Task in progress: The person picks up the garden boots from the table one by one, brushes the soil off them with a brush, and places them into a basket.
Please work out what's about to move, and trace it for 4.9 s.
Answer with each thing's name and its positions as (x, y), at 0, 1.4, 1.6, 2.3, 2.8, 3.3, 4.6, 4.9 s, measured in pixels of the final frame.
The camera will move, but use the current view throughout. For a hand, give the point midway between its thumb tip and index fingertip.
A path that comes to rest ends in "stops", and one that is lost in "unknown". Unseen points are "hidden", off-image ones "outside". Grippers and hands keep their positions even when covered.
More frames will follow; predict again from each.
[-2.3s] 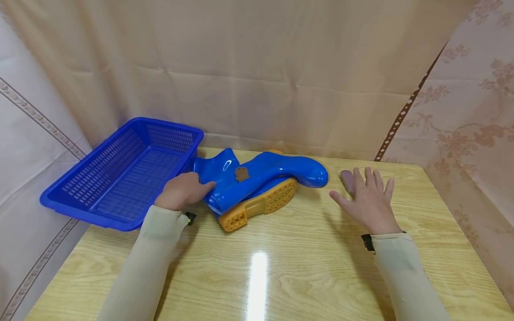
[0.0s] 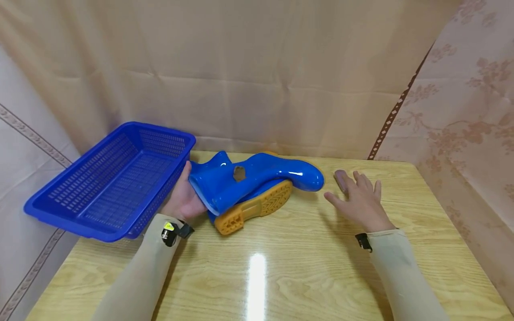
blue rubber boot with yellow sole: (252, 176) (256, 168) (256, 166) (261, 157) (269, 147) (273, 144) (264, 138) (253, 142)
left hand: (202, 165) (245, 169) (239, 165) (250, 153) (257, 143) (263, 141) (244, 106) (229, 120)

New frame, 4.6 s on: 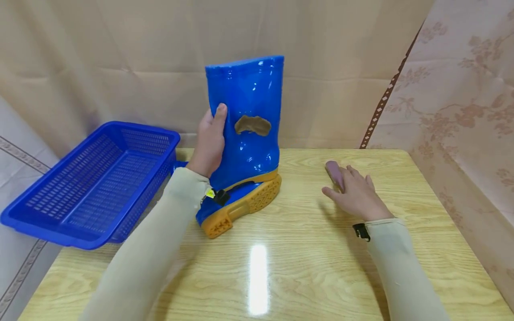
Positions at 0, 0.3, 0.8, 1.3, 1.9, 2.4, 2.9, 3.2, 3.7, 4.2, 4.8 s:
blue rubber boot with yellow sole: (247, 134) (235, 138) (230, 139) (229, 142) (232, 143) (231, 140) (222, 138) (232, 144) (239, 149) stops
mauve handled brush: (337, 177) (337, 177) (337, 177) (339, 179) (326, 164) (299, 139) (273, 145) (271, 148) (265, 154) (264, 156) (271, 155)
left hand: (224, 101) (208, 116) (217, 134) (216, 136) (219, 136) (211, 132) (205, 126) (220, 135) (231, 144) stops
right hand: (331, 176) (329, 177) (341, 179) (343, 197) (335, 175) (307, 152) (286, 154) (284, 157) (279, 161) (276, 162) (282, 160)

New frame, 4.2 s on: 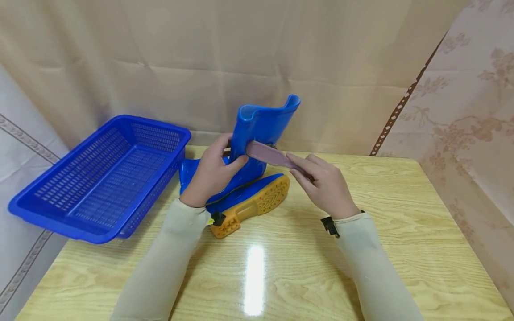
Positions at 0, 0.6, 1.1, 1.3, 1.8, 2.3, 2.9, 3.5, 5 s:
mauve handled brush: (279, 159) (285, 158) (284, 160) (290, 160) (282, 160) (290, 159) (288, 161) (287, 159) (293, 161)

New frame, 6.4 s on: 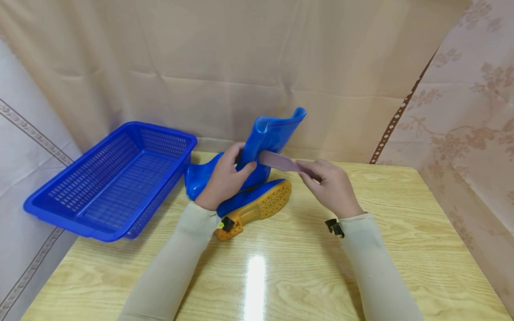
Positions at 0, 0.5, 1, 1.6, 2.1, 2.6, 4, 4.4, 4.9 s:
blue rubber boot with yellow sole: (260, 156) (257, 154) (253, 153) (247, 150) (246, 149) (252, 154) (254, 143) (248, 144) (257, 147)
mauve handled brush: (290, 165) (296, 163) (295, 162) (292, 164) (292, 162) (293, 164) (316, 145) (319, 141) (321, 141)
left hand: (255, 155) (251, 151) (242, 144) (232, 138) (228, 137) (247, 148) (237, 135) (232, 136) (239, 145)
right hand: (299, 169) (303, 168) (305, 168) (302, 169) (302, 169) (303, 169) (326, 153) (328, 151) (330, 150)

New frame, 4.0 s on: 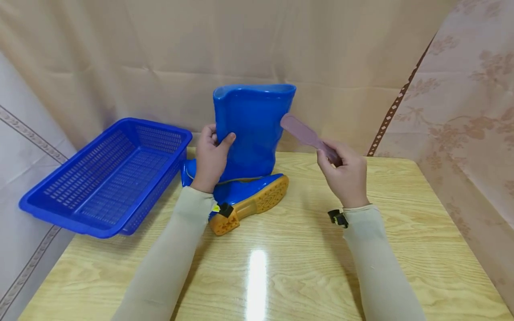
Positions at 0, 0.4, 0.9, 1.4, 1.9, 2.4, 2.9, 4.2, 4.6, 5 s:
blue rubber boot with yellow sole: (248, 138) (243, 138) (251, 142) (246, 128) (254, 134) (253, 133) (255, 130) (255, 141) (255, 141) (266, 141)
mauve handled brush: (311, 138) (313, 135) (316, 134) (330, 128) (315, 136) (303, 147) (303, 148) (302, 141) (293, 149) (297, 148)
left hand: (230, 130) (226, 131) (233, 140) (222, 121) (229, 126) (230, 133) (273, 140) (239, 140) (250, 140) (246, 142)
right hand: (320, 147) (323, 144) (325, 143) (337, 137) (323, 145) (309, 152) (308, 153) (312, 151) (306, 157) (308, 157)

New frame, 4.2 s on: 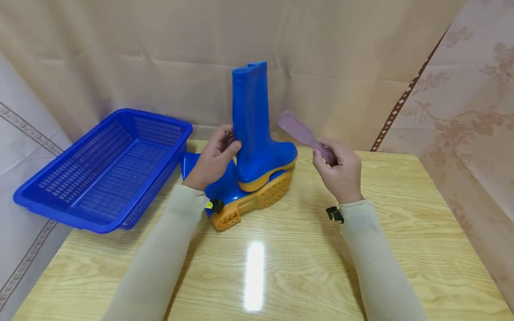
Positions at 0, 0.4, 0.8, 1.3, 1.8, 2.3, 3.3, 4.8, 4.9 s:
blue rubber boot with yellow sole: (257, 136) (257, 136) (269, 137) (266, 141) (265, 140) (260, 138) stops
mauve handled brush: (306, 136) (296, 145) (300, 145) (290, 148) (287, 149) (293, 146) (292, 145) (321, 127) (323, 125)
left hand: (241, 135) (252, 135) (248, 137) (250, 136) (247, 136) stops
right hand: (316, 148) (309, 154) (312, 154) (304, 155) (300, 155) (304, 153) (303, 154) (324, 148) (324, 146)

